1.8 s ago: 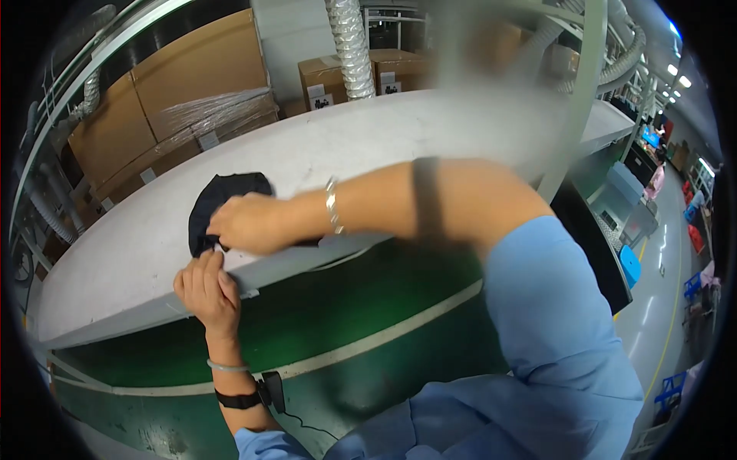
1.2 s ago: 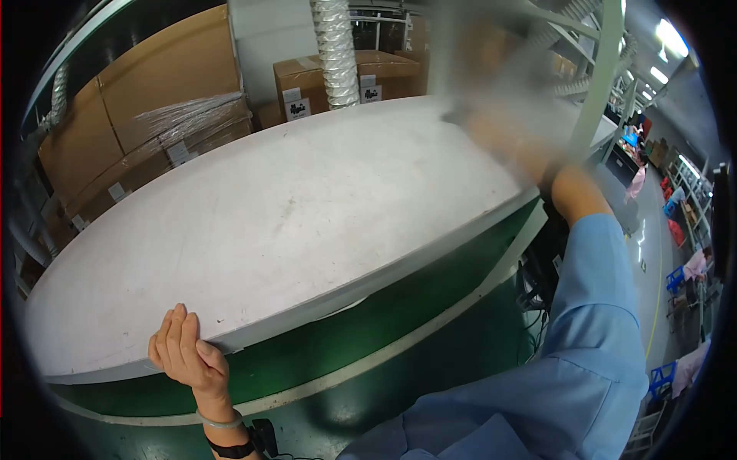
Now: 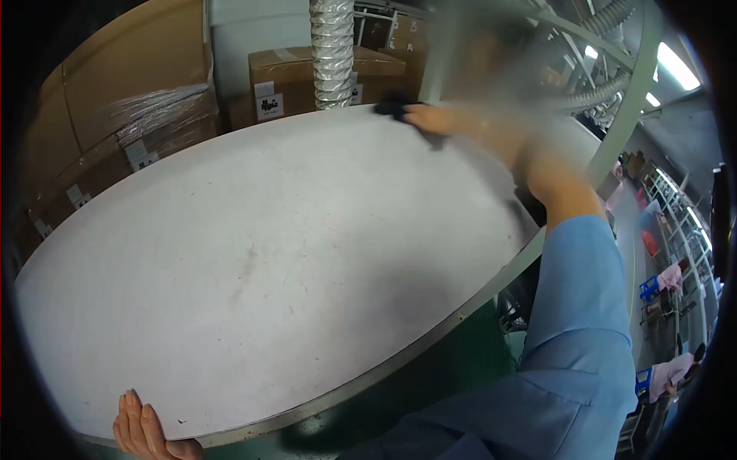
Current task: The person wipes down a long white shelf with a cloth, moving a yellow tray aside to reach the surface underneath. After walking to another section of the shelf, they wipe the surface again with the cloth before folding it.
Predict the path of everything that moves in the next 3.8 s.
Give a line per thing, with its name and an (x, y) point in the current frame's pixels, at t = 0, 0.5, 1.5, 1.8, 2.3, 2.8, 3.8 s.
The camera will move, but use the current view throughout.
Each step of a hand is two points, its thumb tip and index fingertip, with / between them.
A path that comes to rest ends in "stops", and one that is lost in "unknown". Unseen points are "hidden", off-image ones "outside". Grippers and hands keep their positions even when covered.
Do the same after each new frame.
black cloth: (400, 112) (312, 144) (502, 189) (417, 242) (225, 418) (314, 448) (375, 456)
left hand: (161, 440)/(140, 403) (164, 434)/(143, 396) (153, 410)/(141, 385) (163, 393)/(152, 380) outside unknown
right hand: (405, 117)/(405, 115) (316, 138)/(306, 119) (518, 202)/(513, 188) (442, 262)/(433, 240) (238, 439)/(211, 423) (418, 318)/(420, 302) (388, 450)/(380, 441)

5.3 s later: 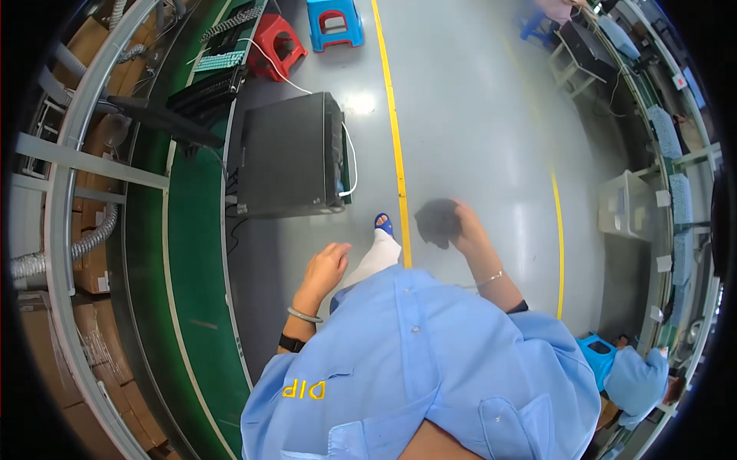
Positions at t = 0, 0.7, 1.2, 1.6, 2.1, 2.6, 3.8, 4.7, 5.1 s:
black cloth: (438, 222) (444, 93) (410, 16) (339, 0) outside outside (117, 32) stops
small thin stick: hidden hidden hidden hidden hidden hidden hidden (34, 172) (39, 246)
left hand: (344, 256)/(348, 247) (347, 144)/(348, 139) (351, 54)/(350, 53) (336, 14)/(318, 13) outside/(239, 9) (135, 28)/(131, 32) (54, 170)/(53, 175) (35, 155)/(34, 166) (36, 239)/(39, 247)
right hand: (451, 210)/(445, 200) (454, 84)/(446, 81) (414, 12)/(406, 10) outside outside outside (118, 26)/(113, 30) stops

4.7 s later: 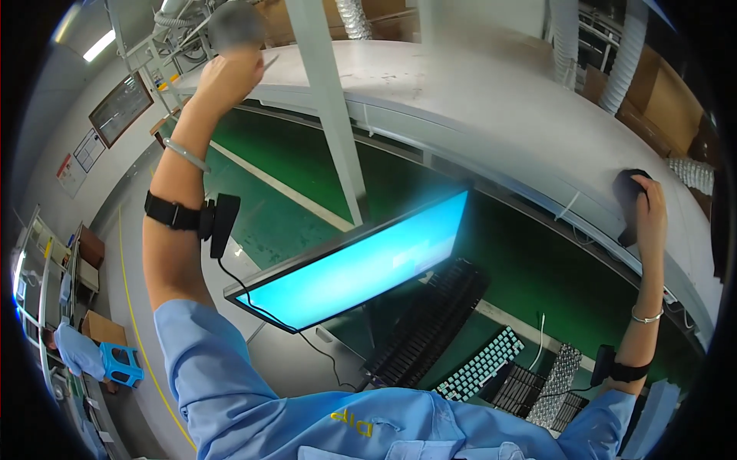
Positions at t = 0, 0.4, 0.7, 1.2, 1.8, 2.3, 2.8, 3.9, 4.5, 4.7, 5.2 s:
black cloth: (628, 198) (637, 203) (633, 199) (637, 198) (382, 73) (468, 108) (429, 39) (528, 93) (616, 164) (627, 125) (368, 63)
small thin stick: (269, 63) (286, 60) (286, 66) (286, 77) stops
left hand: (265, 64)/(261, 66) (273, 63)/(272, 67) (290, 73)/(290, 77) (296, 6)/(307, 5) (325, 1)/outside (327, 4)/outside (327, 4)/outside (302, 13)/(281, 5) (288, 21)/(269, 19) (317, 13)/(299, 10) (326, 10)/(306, 7)
right hand: (646, 199)/(639, 182) (650, 203)/(645, 190) (649, 205)/(642, 192) (648, 172)/(640, 160) (360, 53)/(360, 49) (491, 122)/(478, 111) (423, 34)/(415, 28) (530, 98)/(519, 79) (634, 196)/(624, 178) (627, 122)/(615, 107) (354, 87)/(344, 80)

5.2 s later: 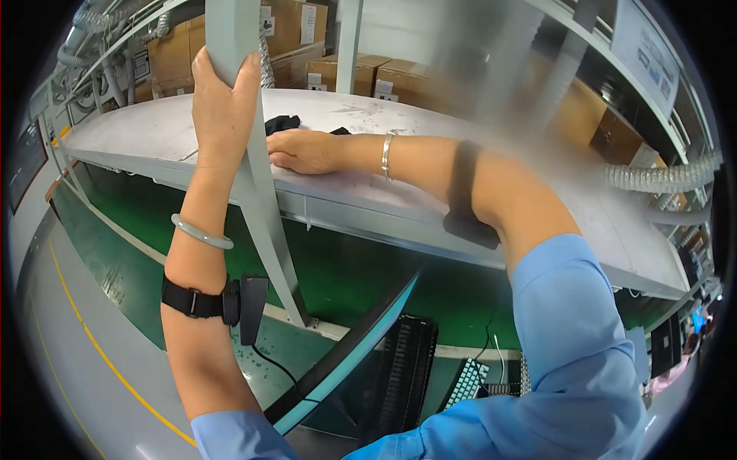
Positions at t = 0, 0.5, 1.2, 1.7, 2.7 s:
black cloth: (288, 127) (375, 111) (442, 126) (452, 128) (483, 136)
right hand: (273, 162)/(257, 150) (390, 119)/(389, 115) (457, 127)/(447, 113) (458, 140)/(455, 136) (491, 152)/(484, 144)

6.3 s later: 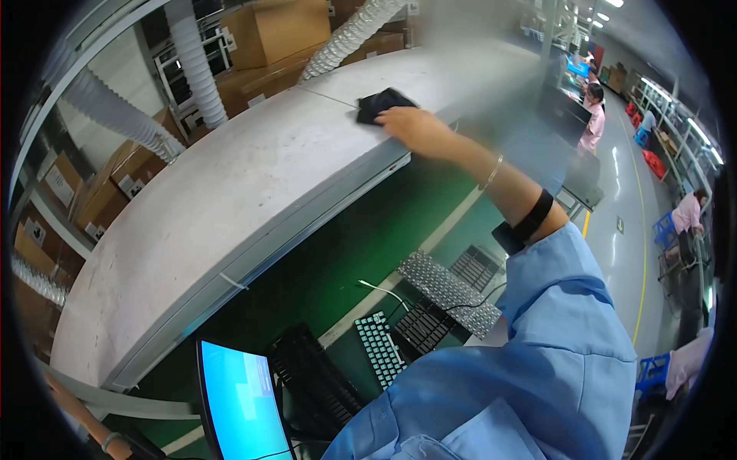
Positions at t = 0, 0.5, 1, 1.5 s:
black cloth: (381, 108) (258, 179) (411, 89) (508, 113)
right hand: (388, 131)/(381, 124) (240, 204)/(234, 199) (428, 105)/(424, 105) (523, 108)/(516, 107)

